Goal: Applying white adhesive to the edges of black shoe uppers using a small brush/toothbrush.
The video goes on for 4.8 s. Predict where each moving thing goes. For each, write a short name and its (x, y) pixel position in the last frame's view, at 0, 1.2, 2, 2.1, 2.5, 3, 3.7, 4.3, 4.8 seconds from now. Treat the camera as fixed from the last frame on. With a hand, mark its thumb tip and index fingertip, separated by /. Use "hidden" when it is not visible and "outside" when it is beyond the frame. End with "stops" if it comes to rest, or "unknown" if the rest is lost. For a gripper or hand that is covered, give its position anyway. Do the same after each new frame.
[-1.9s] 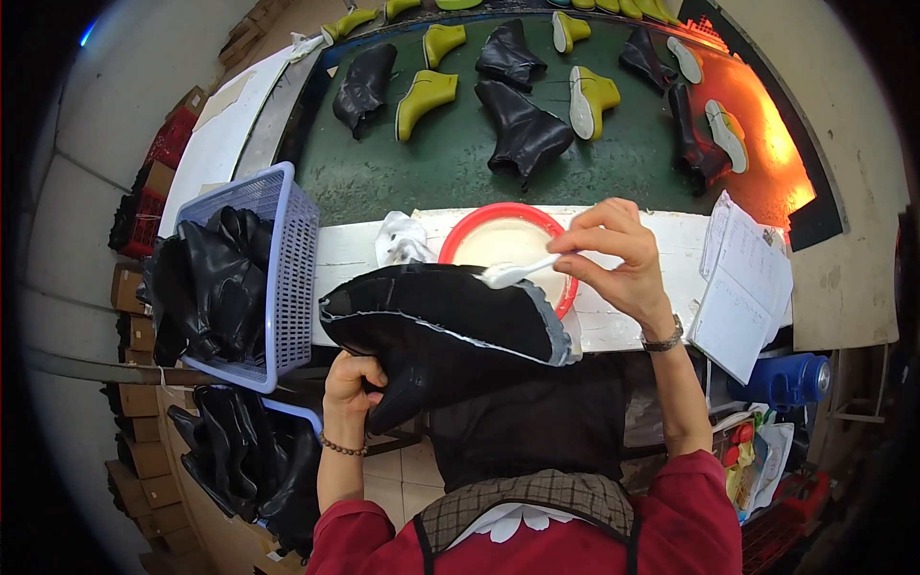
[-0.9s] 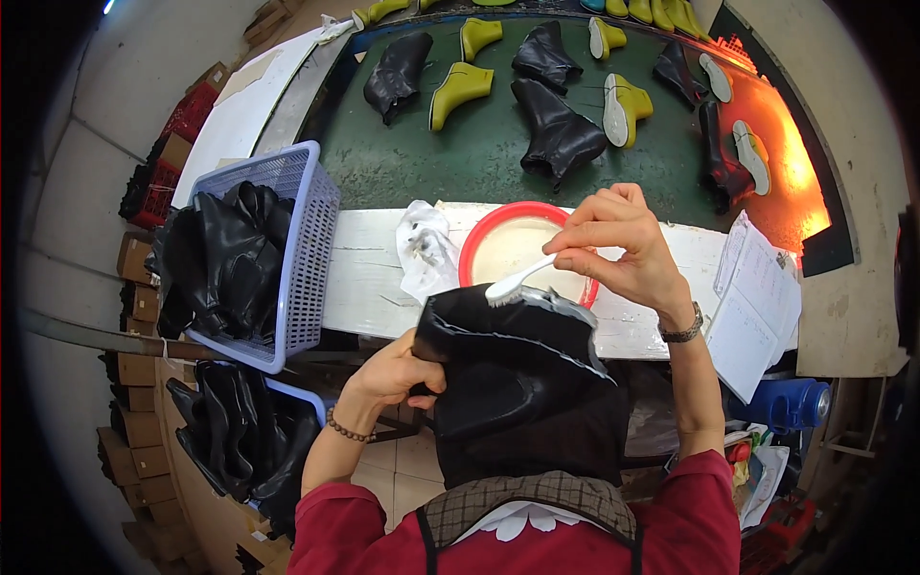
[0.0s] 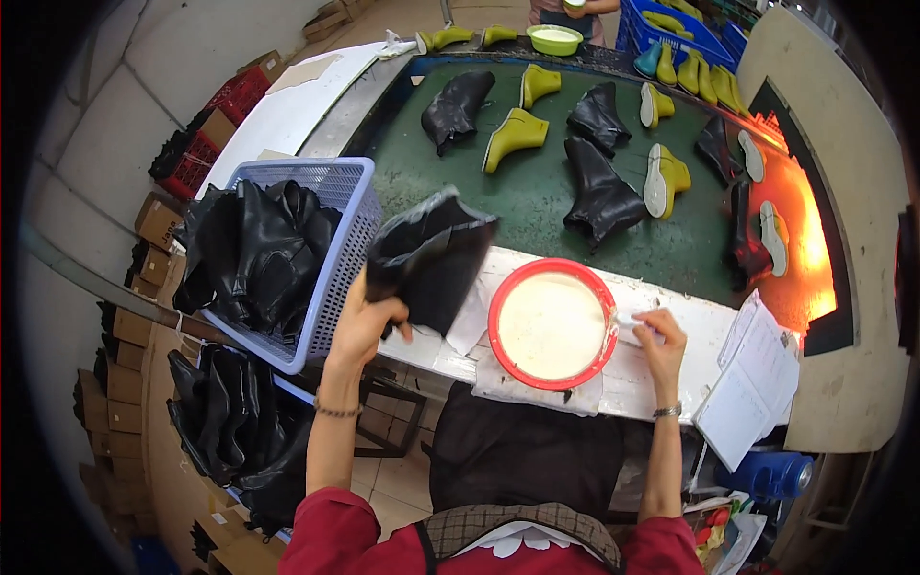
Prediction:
white and purple toothbrush: (627, 323) (614, 322) (560, 296) (548, 296) (592, 299) (607, 334) (583, 344) (572, 358) (477, 340)
black leather boot upper: (431, 262) (452, 184) stops
black leather boot upper: hidden (261, 257) (510, 410) (497, 403) (504, 407) (475, 395) (488, 399) (476, 343) (472, 264)
left hand: (404, 305)/(405, 271) (252, 267)/(230, 259) (432, 402)/(490, 390) (448, 405)/(499, 387) (505, 405)/(508, 380) (488, 387)/(485, 374) (503, 386)/(507, 364) (477, 307)/(474, 296) (467, 242)/(450, 204)
right hand: (633, 329)/(636, 320) (633, 327)/(632, 329) (542, 343)/(554, 325) (528, 342)/(544, 334) (570, 332)/(575, 324) (617, 341)/(628, 327) (597, 352)/(601, 337) (590, 359)/(595, 344) (477, 359)/(486, 326)

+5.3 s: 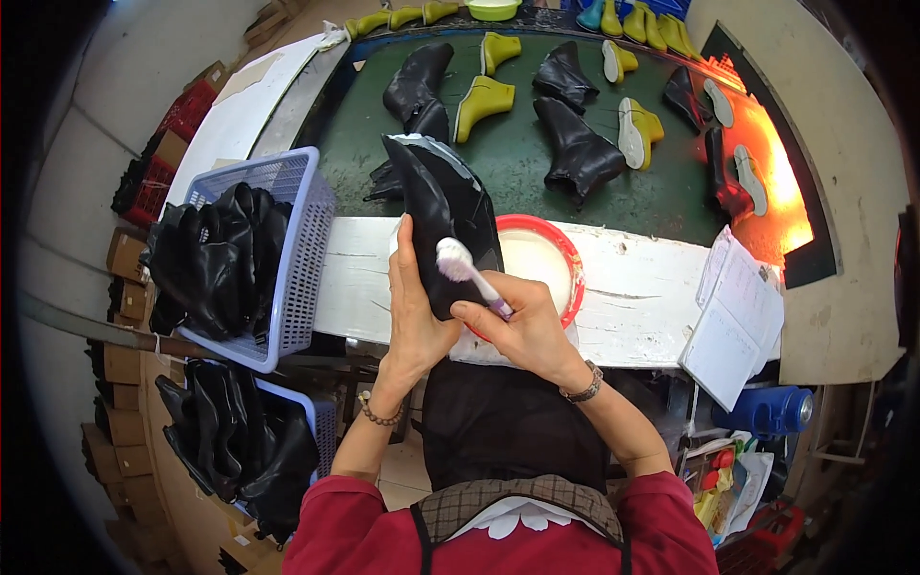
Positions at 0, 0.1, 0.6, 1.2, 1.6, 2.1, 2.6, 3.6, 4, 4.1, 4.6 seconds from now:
white and purple toothbrush: (479, 280) (507, 269) (576, 285) (563, 240) (529, 318) (578, 284) (568, 290) (537, 277) (584, 274) (578, 270) (569, 297)
black leather boot upper: (446, 218) (457, 221) (443, 232) (477, 261) (438, 208) (401, 271) (421, 311) (467, 342) (445, 334) (454, 336) (454, 339)
left hand: (465, 300)/(404, 219) (456, 294)/(405, 220) (438, 304)/(392, 243) (453, 336)/(431, 279) (444, 280)/(396, 230) (368, 329)/(371, 310) (366, 349)/(377, 307) (395, 384)/(422, 344) (378, 380)/(407, 347) (385, 381)/(415, 350) (385, 379)/(411, 343)
right hand: (459, 318)/(461, 297) (478, 311)/(484, 280) (589, 294)/(592, 286) (574, 257)/(578, 243) (543, 326)/(544, 310) (588, 290)/(594, 285) (575, 293)/(576, 278) (556, 282)/(555, 263) (593, 281)/(597, 273) (589, 279)/(592, 265) (581, 297)/(583, 280)

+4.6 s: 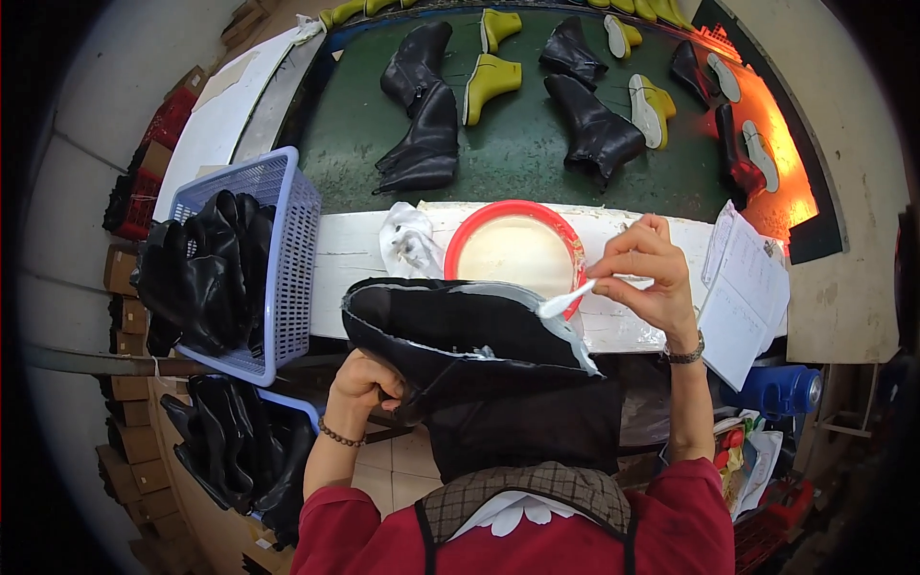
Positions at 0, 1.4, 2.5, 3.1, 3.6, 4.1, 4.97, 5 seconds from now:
white and purple toothbrush: (579, 292) (585, 275) (592, 300) (592, 291) (601, 272) (642, 220) (563, 221) (565, 223)
black leather boot upper: (460, 345) (311, 211) (342, 73) (337, 95) stops
black leather boot upper: hidden hidden hidden hidden (192, 276) (165, 263) (503, 327) (507, 327)
left hand: (391, 387)/(415, 347) (350, 270)/(378, 230) (372, 114)/(345, 102) (426, 152)/(415, 146) (208, 270)/(166, 271) (164, 297)/(156, 284) (501, 453)/(522, 372) (509, 433)/(521, 360)
right hand: (592, 291)/(594, 273) (604, 261)/(597, 269) (608, 273)/(600, 286) (609, 266)/(602, 280) (621, 256)/(607, 270) (625, 239)/(621, 236) (501, 267)/(526, 272) (502, 266)/(527, 273)

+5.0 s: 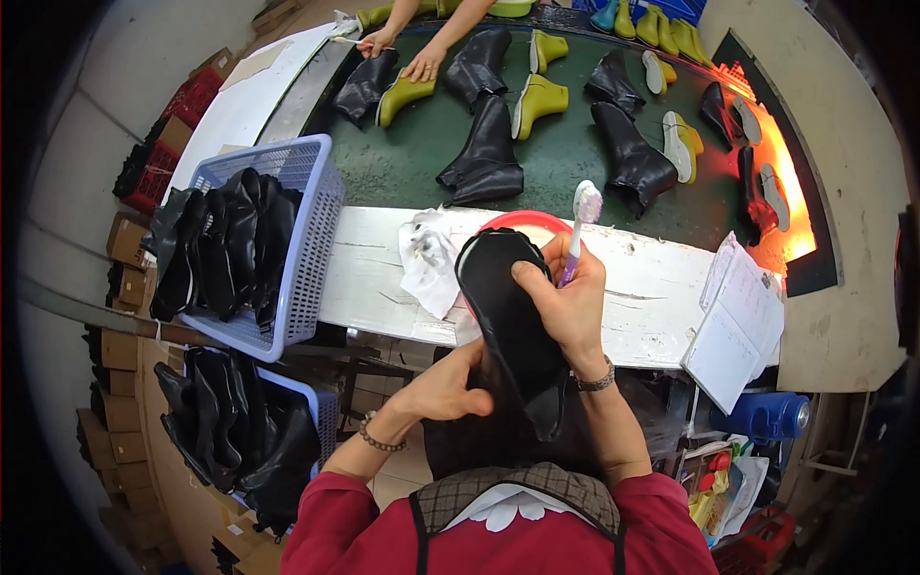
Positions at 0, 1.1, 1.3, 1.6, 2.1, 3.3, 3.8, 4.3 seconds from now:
white and purple toothbrush: (578, 231) (586, 284) (568, 277) (577, 288) (581, 280) (584, 283) (572, 299) (562, 307)
black leather boot upper: (515, 323) (465, 358) (472, 363) (466, 344) (459, 313) (468, 281) (455, 256) (438, 225)
left hand: (508, 424)/(523, 358) (439, 343)/(457, 340) (445, 357)/(466, 352) (441, 335)/(456, 328) (438, 320)/(450, 304) (446, 309)/(452, 272) (435, 290)/(439, 262) (437, 287)/(411, 261)
right hand: (517, 266)/(539, 274) (594, 292)/(599, 278) (580, 286)/(584, 271) (584, 294)/(589, 278) (587, 289)/(592, 277) (599, 291)/(604, 286) (587, 299)/(593, 283) (574, 310)/(582, 292)

